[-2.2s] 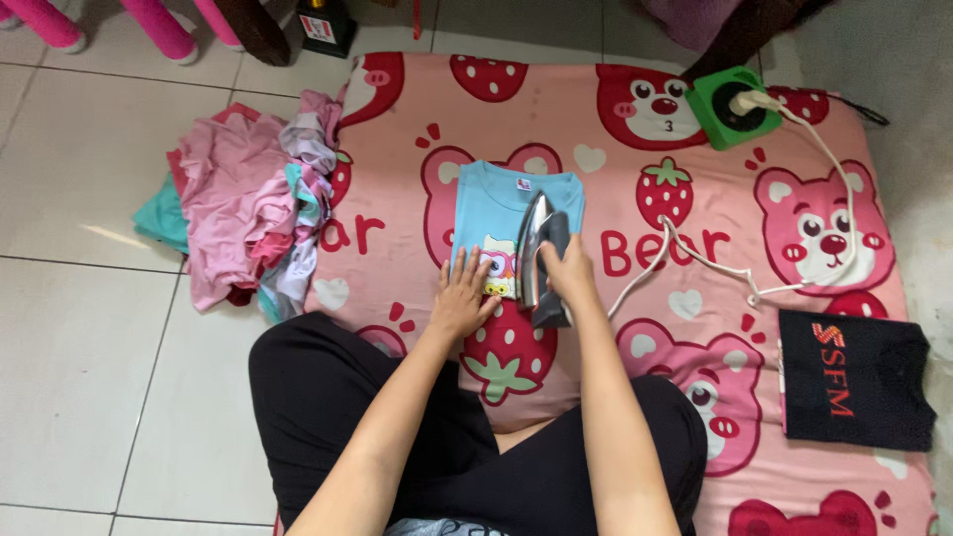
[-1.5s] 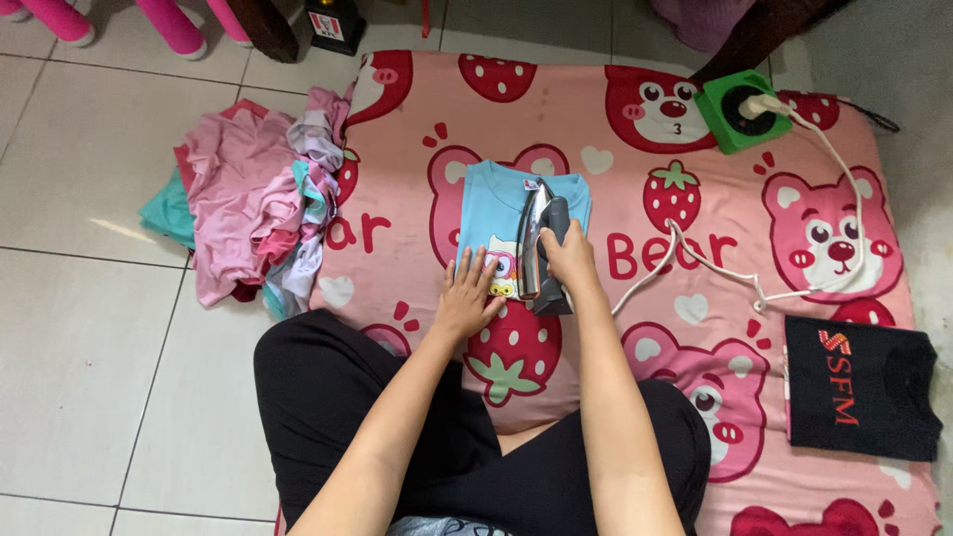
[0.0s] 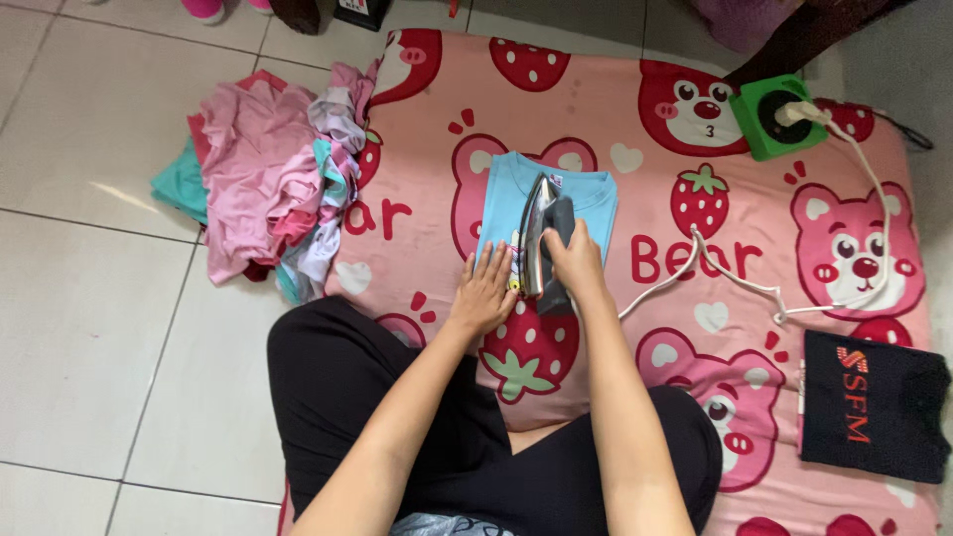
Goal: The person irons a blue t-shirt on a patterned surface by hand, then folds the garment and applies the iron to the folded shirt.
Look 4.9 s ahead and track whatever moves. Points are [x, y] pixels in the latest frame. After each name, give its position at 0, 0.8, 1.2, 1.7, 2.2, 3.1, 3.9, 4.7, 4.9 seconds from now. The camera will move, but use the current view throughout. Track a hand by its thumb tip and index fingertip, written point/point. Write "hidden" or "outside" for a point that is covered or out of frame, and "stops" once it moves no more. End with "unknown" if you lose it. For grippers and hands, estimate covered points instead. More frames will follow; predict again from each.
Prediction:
grey clothes iron: [548, 243] [541, 268] [543, 234] [525, 242] [521, 243] [522, 264] [513, 265] [510, 287] [533, 286]
left hand: [514, 290]/[507, 248] [504, 285]/[494, 242] [502, 284]/[492, 240] [498, 283]/[486, 238] [493, 279]/[485, 238] [483, 279]/[477, 236] [476, 276]/[470, 236] stops
right hand: [546, 230]/[561, 234] [539, 264]/[559, 257] [541, 220]/[555, 220] [523, 232]/[542, 228] [519, 237]/[540, 234] [514, 263]/[539, 256] [505, 262]/[531, 255] [505, 288]/[527, 272] [532, 289]/[552, 264]

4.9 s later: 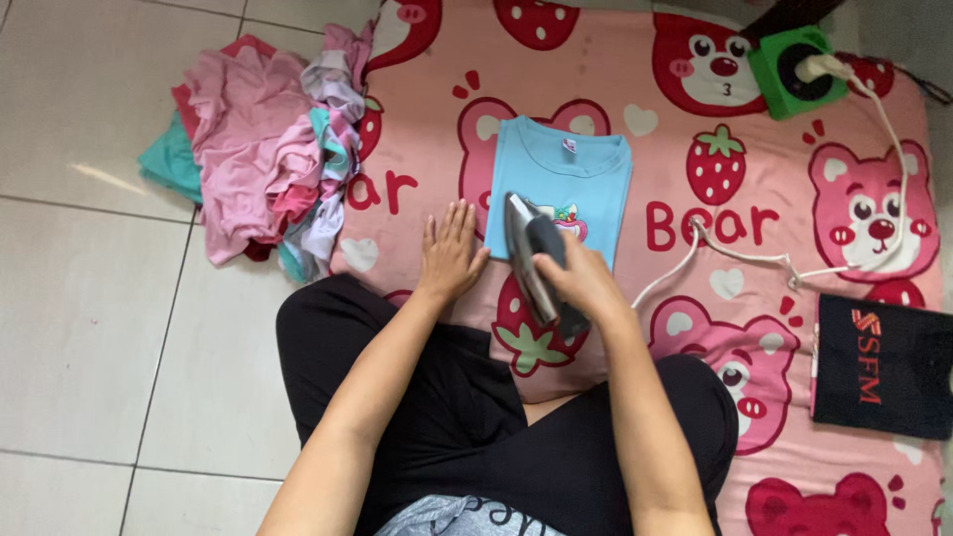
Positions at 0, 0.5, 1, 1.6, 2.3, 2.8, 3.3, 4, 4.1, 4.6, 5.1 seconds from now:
grey clothes iron: [539, 258] [521, 197] [518, 242] [513, 206] [531, 193] [528, 212] [522, 209] [562, 233] [568, 249] [570, 221] [577, 220]
left hand: [485, 250]/[469, 206] [482, 248]/[465, 203] [486, 250]/[470, 205] [484, 253]/[468, 208] [481, 252]/[466, 206] [479, 250]/[466, 205] [477, 251]/[464, 206] [477, 251]/[464, 207] [477, 251]/[466, 207] [477, 252]/[464, 207] [534, 247]/[530, 206]
right hand: [539, 260]/[559, 233] [522, 190]/[543, 189] [515, 244]/[544, 220] [510, 200]/[534, 181] [524, 187]/[551, 173] [525, 207]/[551, 190] [520, 207]/[536, 195] [561, 237]/[577, 218] [568, 255]/[581, 234] [566, 223]/[590, 207] [575, 219]/[604, 200]

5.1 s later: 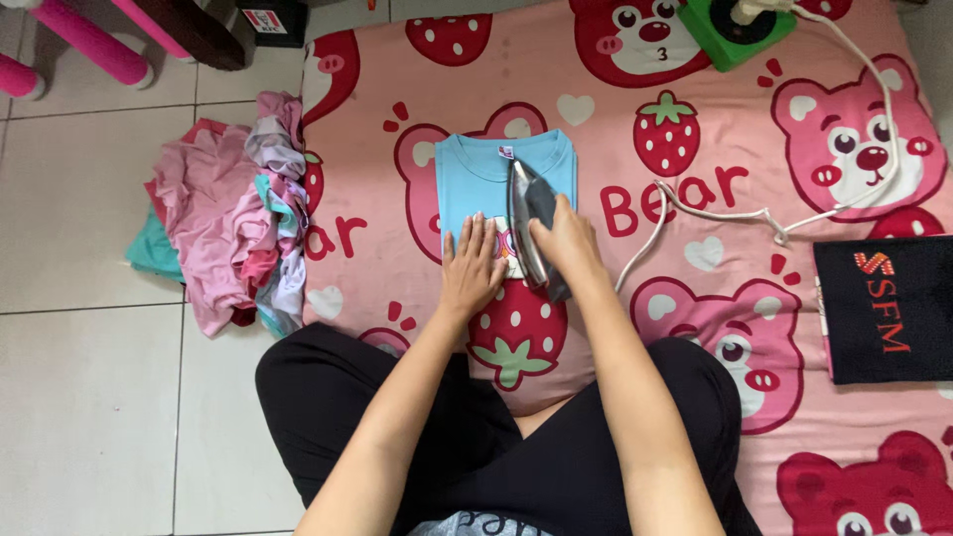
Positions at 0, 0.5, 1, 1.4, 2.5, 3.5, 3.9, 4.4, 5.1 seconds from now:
grey clothes iron: [536, 223] [547, 246] [555, 242] [566, 232] [577, 191] [673, 195] [687, 142] [735, 86] [733, 110]
left hand: [503, 259]/[489, 220] [502, 261]/[488, 223] [499, 262]/[487, 223] [502, 262]/[490, 223] [500, 257]/[488, 220] [513, 245]/[506, 205] [546, 211]/[538, 168] [552, 202]/[543, 160] [532, 206]/[525, 168]
right hand: [532, 224]/[559, 198] [545, 246]/[568, 227] [552, 238]/[573, 230] [572, 219]/[581, 223] [585, 167]/[597, 177] [614, 209]/[636, 189] [635, 177]/[640, 149] [667, 125]/[684, 100] [636, 156]/[644, 134]

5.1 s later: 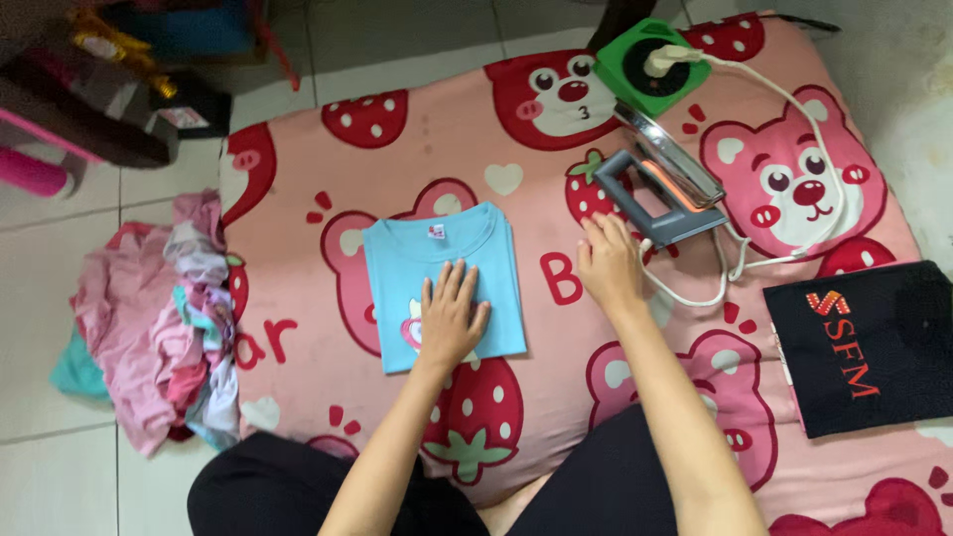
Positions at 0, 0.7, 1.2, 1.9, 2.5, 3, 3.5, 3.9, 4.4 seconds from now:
folded blue owl t-shirt: [444, 289] [451, 306] [470, 307] [563, 319] [724, 346] [836, 355] [876, 355] [871, 362] [873, 362]
left hand: [485, 306]/[472, 268] [401, 333]/[362, 311] [412, 324]/[396, 296] [504, 315]/[501, 280] [680, 314]/[690, 272] [810, 302]/[831, 265] [853, 296]/[881, 262] [808, 302]/[862, 274] [824, 356]/[858, 318]
right hand: [582, 243]/[587, 220] [503, 308]/[526, 302] [521, 310]/[531, 270] [624, 342]/[636, 301] [796, 395]/[829, 360] [892, 417]/[935, 400] [910, 420]/[952, 415] [904, 430]/[950, 424] [871, 394]/[941, 391]

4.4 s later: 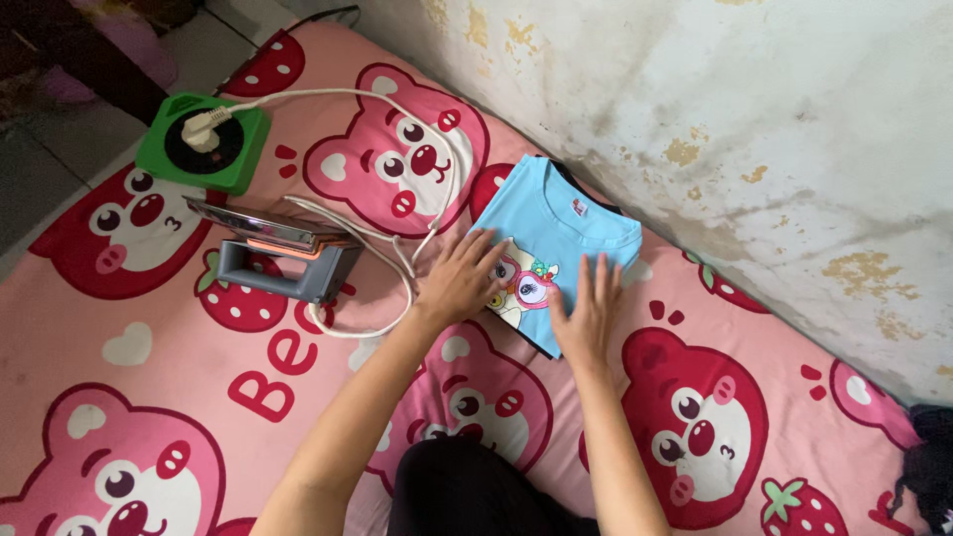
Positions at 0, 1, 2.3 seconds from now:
grey clothes iron: [276, 249] [276, 249] [305, 240]
left hand: [503, 285]/[503, 241] [425, 321]/[406, 272] [272, 366]/[231, 330]
right hand: [552, 289]/[585, 257] [457, 307]/[479, 262] [307, 283]/[274, 261]

